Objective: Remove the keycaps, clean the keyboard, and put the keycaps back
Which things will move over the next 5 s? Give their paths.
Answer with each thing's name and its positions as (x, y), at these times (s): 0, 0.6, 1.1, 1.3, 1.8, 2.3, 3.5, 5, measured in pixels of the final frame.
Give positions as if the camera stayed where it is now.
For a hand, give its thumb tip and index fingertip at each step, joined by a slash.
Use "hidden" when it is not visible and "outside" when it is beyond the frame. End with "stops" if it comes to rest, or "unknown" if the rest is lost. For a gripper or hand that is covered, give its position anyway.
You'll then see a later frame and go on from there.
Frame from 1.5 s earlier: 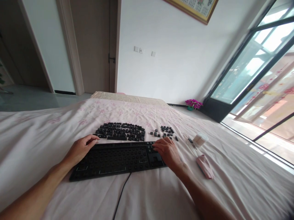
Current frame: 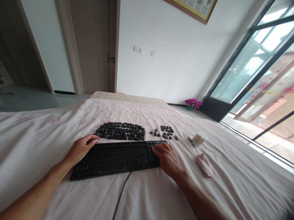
black keycap: (156, 130) (156, 130) (156, 129) (156, 129) (157, 127) (158, 147) (157, 149) (157, 150)
right hand: (160, 155)/(151, 150) (165, 140)/(157, 136) (158, 128)/(157, 130) (157, 129)/(157, 129) (158, 128)/(157, 128) (158, 148)/(157, 149) (158, 150)/(157, 152) (159, 151)/(156, 152)

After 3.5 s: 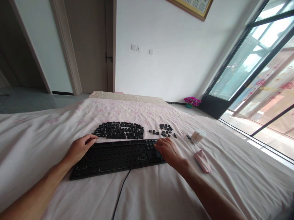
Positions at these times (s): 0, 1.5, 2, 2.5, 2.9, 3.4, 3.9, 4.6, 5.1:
right hand: (157, 147)/(156, 150) (158, 148)/(154, 149) (157, 149)/(154, 149) (158, 148)/(154, 148) (158, 148)/(153, 148) (158, 147)/(152, 149) (163, 150)/(153, 149) (164, 145)/(157, 142) (157, 129)/(155, 130)

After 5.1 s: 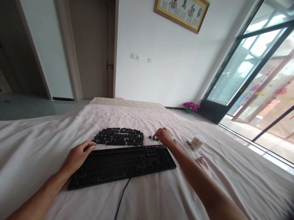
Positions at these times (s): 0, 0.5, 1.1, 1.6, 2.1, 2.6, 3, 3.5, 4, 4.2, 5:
black keycap: (154, 137) (154, 136) (156, 135) (154, 161) stops
right hand: (157, 135)/(154, 136) (155, 136)/(153, 135) (156, 136)/(155, 134) (156, 162)/(153, 162) (156, 161)/(153, 163) (156, 162)/(157, 169) (163, 170)/(152, 164) (157, 142)/(154, 141) (149, 136)/(150, 138) (149, 137)/(149, 138) (150, 140)/(147, 138)

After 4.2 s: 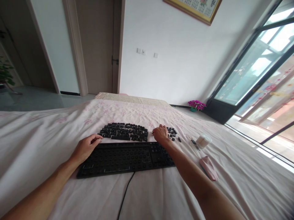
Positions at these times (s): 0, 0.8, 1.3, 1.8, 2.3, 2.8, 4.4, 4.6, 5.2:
black keycap: (153, 133) (152, 135) (162, 156) (159, 160) (157, 163) (156, 162) (145, 178) (146, 180) (146, 181)
left hand: (100, 140)/(102, 139) (100, 140)/(102, 139) (100, 140)/(101, 139) (100, 140)/(102, 139) (100, 140)/(102, 139) (100, 140)/(101, 139) (143, 179)/(145, 175) (143, 182)/(145, 178) (144, 185)/(145, 177)
right hand: (153, 134)/(153, 134) (154, 136)/(152, 134) (163, 157)/(160, 154) (161, 161)/(156, 158) (159, 163)/(154, 162) (159, 163)/(153, 163) unknown

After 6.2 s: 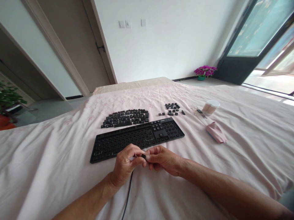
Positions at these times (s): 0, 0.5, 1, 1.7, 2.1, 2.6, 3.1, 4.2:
black keycap: (144, 156) (145, 158) (145, 158) (144, 154) (144, 154) (143, 152) hidden (137, 145)
left hand: (145, 160)/(145, 156) (146, 161)/(148, 154) (145, 161)/(149, 154) (141, 156)/(144, 153) (142, 156)/(145, 152) (144, 154)/(141, 141) (144, 158)/(144, 143) (135, 145)/(135, 137)
right hand: (145, 157)/(146, 163) (144, 159)/(145, 164) (146, 161)/(145, 162) (144, 156)/(144, 156) (149, 156)/(146, 155) (147, 154)/(145, 153) (145, 158)/(138, 151) (163, 135)/(160, 135)

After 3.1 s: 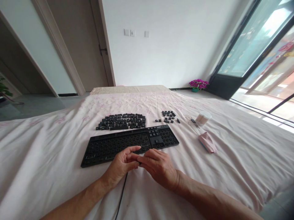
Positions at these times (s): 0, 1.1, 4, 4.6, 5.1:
small dark-handled metal tool: (193, 122) (193, 122) (194, 118) (160, 131) (166, 133)
left hand: (140, 163)/(140, 148) (132, 150)/(132, 141) (125, 140)/(126, 136) (153, 137)/(154, 141) (154, 142)/(153, 138)
right hand: (141, 164)/(135, 156) (159, 142)/(156, 141) (194, 124)/(194, 123) (156, 134)/(155, 133) (165, 128)/(167, 132)

